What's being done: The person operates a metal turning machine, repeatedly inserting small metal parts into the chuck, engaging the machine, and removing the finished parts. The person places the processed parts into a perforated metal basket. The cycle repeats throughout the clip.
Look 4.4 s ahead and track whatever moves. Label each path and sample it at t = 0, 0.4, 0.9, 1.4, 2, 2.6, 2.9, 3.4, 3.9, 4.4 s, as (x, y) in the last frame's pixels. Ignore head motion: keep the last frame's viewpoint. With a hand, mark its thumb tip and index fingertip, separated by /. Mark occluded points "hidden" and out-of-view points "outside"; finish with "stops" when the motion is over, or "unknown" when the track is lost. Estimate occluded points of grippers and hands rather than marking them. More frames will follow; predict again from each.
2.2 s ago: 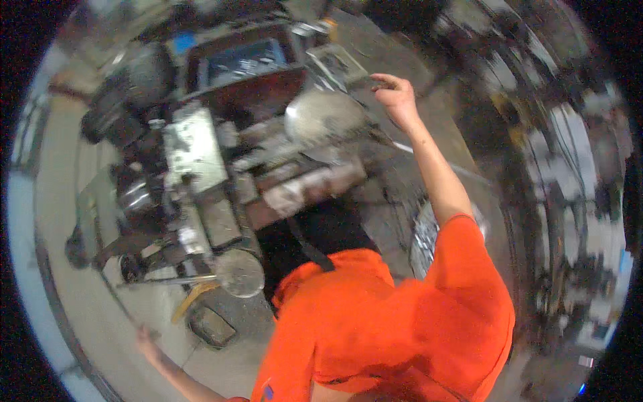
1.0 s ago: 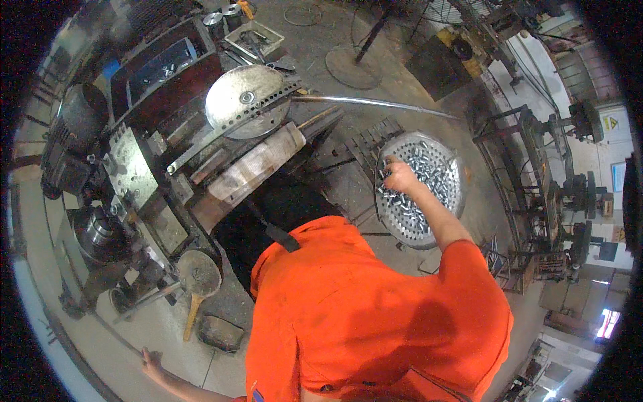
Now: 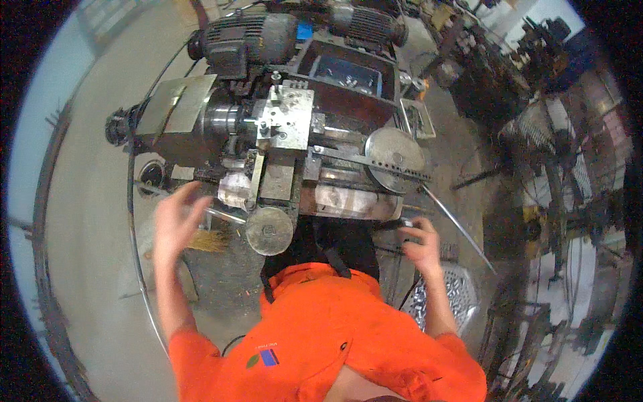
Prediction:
long steel chuck lever: (131, 216) (131, 216) (131, 216) (131, 216) (128, 227) (103, 216) (97, 207) (112, 198) stops
short steel cross-slide lever: (213, 211) (213, 211) (213, 211) (213, 211) (213, 211) (213, 211) (213, 211) (213, 211) (213, 211) (189, 202)
small cylindrical metal part: (407, 223) (313, 198) (290, 183) (251, 141) (249, 126) (257, 122) (255, 120) (247, 123) stops
left hand: (204, 204)/(195, 189) (308, 199)/(297, 204) (287, 186)/(283, 193) (195, 196)/(190, 175) (144, 264)/(134, 258) (102, 259)/(102, 259) (120, 228)/(115, 223) (190, 224)/(190, 218) (178, 230)/(174, 223) (160, 190)/(166, 197)
right hand: (406, 247)/(405, 231) (324, 226)/(312, 209) (307, 214)/(288, 198) (270, 160)/(259, 150) (256, 134)/(251, 129) (256, 135)/(253, 130) (263, 136)/(256, 124) (408, 188)/(406, 175) (375, 298)/(393, 253) (444, 203)/(452, 171)

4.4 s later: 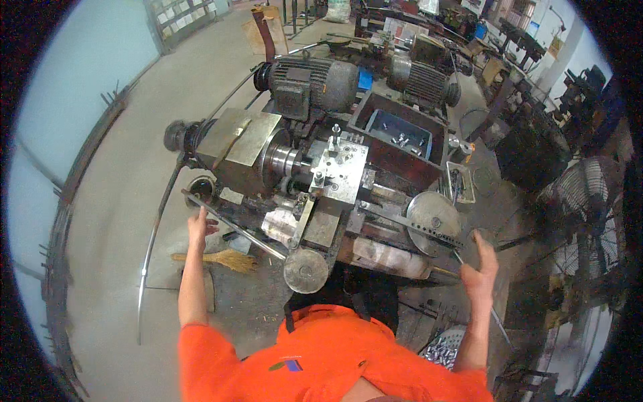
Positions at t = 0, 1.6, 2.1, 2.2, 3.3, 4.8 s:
long steel chuck lever: (161, 211) (161, 211) (161, 211) (161, 211) (159, 204) (180, 200)
steel carriage feed lever: (484, 296) (467, 299) (478, 297) (478, 298) (482, 302) (482, 302)
small cylindrical metal part: (304, 166) (304, 166) (304, 166) (304, 166) (310, 169) (368, 135)
left hand: (205, 206)/(210, 213) (209, 209)/(213, 214) (236, 244)/(227, 239) (235, 244)/(226, 240) (156, 226)/(151, 221) (181, 238)/(180, 237)
right hand: (469, 271)/(482, 242) (464, 311)/(471, 303) (460, 301)/(480, 285) (459, 301)/(480, 286) (315, 179)/(311, 169) (364, 148)/(368, 144)

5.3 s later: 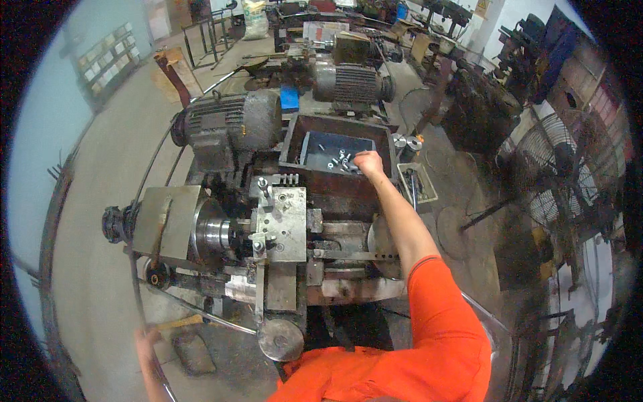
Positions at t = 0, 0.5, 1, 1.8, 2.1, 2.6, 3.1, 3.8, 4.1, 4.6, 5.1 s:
long steel chuck lever: (136, 291) (129, 283) (131, 278) (147, 335) (147, 335) (147, 335) (144, 336) (146, 327) (120, 316) (123, 304) (123, 304)
steel carriage feed lever: (482, 310) (482, 310) (482, 310) (482, 310) (482, 310) (482, 310) (482, 310) (482, 310) (482, 310) (482, 310) (468, 298)
small cylindrical metal part: hidden hidden hidden (383, 321) (321, 328) (304, 314) (248, 232) (245, 228) (249, 226) (242, 230) (242, 230)
left hand: (151, 329)/(151, 326) (144, 320)/(143, 318) (140, 308)/(141, 306) (225, 308)/(226, 297) (304, 314)/(324, 328) (306, 314)/(301, 321) (149, 348)/(142, 340) (167, 358)/(160, 360) (123, 345)/(120, 342) (195, 313)/(187, 308) (199, 309)/(194, 302)
right hand: (354, 161)/(357, 156) (440, 231)/(439, 218) (444, 344)/(444, 344) (390, 341)/(381, 328) (337, 349)/(322, 338) (321, 337)/(310, 328) (257, 245)/(257, 237) (251, 242)/(248, 236) (253, 240)/(251, 233) (342, 254)/(333, 238) (452, 284)/(455, 270)

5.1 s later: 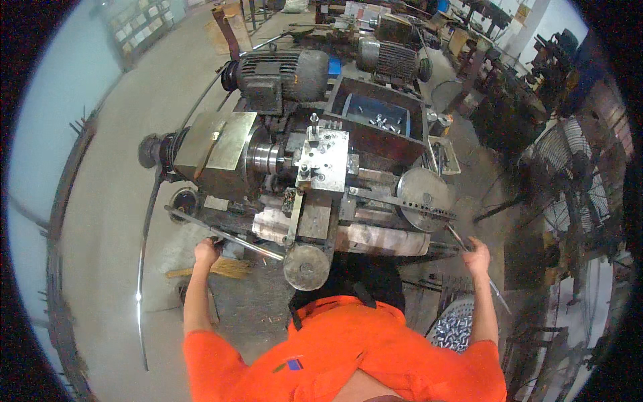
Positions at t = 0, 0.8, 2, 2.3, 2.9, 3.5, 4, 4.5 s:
long steel chuck lever: (147, 221) (147, 221) (147, 221) (147, 221) (147, 221) (146, 237) (153, 241) (162, 221)
steel carriage feed lever: (480, 266) (432, 293) (483, 258) (483, 264) (504, 270) stops
left hand: (219, 247)/(215, 240) (199, 214)/(200, 217) (202, 232)/(203, 238) (231, 245)/(223, 247) (234, 251)/(224, 247) (139, 270)/(141, 277) (149, 265)/(156, 276) (171, 257)/(166, 257)
right hand: (466, 252)/(470, 240) (422, 318)/(418, 313) (462, 270)/(481, 252) (462, 276)/(481, 256) (454, 241)/(463, 223) (285, 169)/(287, 166) (281, 172)/(285, 166) (280, 173)/(284, 165)

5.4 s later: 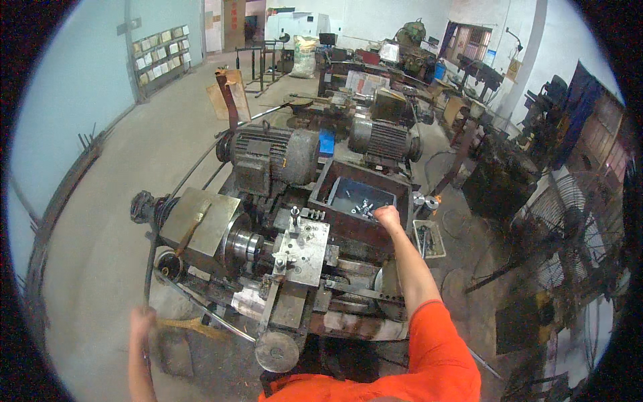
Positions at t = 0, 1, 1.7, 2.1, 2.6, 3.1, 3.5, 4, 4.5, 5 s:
long steel chuck lever: (149, 276) (145, 258) (142, 261) (143, 258) (145, 305) (145, 305) (145, 305) (145, 311) (149, 307) (124, 279)
small cylindrical metal part: hidden hidden hidden (428, 387) (331, 336) (323, 330) (293, 312) (270, 243) (271, 246) (277, 245)
left hand: (152, 314)/(153, 314) (149, 298)/(149, 299) (146, 300)/(145, 296) (143, 301)/(135, 289) (318, 328)/(330, 340) (322, 327)/(320, 335) (293, 315)/(292, 311) (141, 341)/(135, 328) (152, 352)/(149, 352) (108, 316)/(107, 314)
right hand: (377, 213)/(378, 212) (449, 388)/(451, 384) (419, 391)/(423, 391) (426, 389)/(428, 389) (344, 360)/(333, 346) (326, 352)/(322, 343) (302, 335)/(297, 327) (276, 257)/(274, 252) stops

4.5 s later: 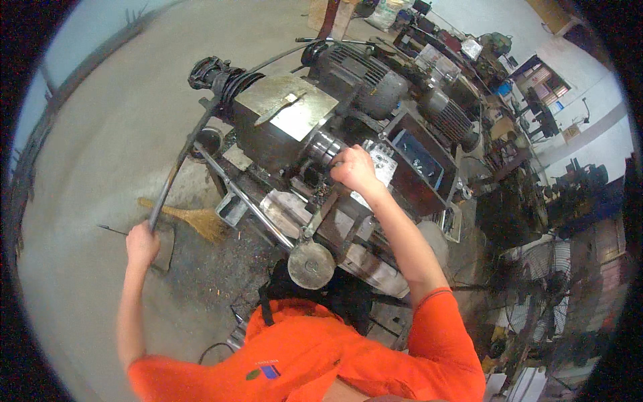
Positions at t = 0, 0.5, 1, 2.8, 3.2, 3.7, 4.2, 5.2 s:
long steel chuck lever: (169, 181) (145, 146) (161, 141) (161, 141) (161, 141) (161, 141) (161, 141) (173, 154)
short steel cross-slide lever: (241, 196) (241, 196) (241, 196) (228, 188) (233, 192) (222, 193) stops
steel carriage feed lever: (453, 331) (453, 331) (453, 331) (393, 329) (450, 319) (446, 326) (447, 326) (458, 322)
left hand: (152, 235)/(147, 233) (109, 183)/(109, 182) (226, 214)/(224, 203) (218, 158)/(216, 166) (225, 164)/(225, 173) (227, 206)/(215, 206) (227, 209)/(219, 204) (155, 216)/(145, 223)
right hand: (338, 173)/(335, 166) (341, 173)/(338, 166) (414, 233)/(415, 219) (380, 348)/(379, 342) (446, 321)/(456, 316) (430, 323)/(448, 315) (434, 316)/(447, 308) (330, 173)/(331, 168)

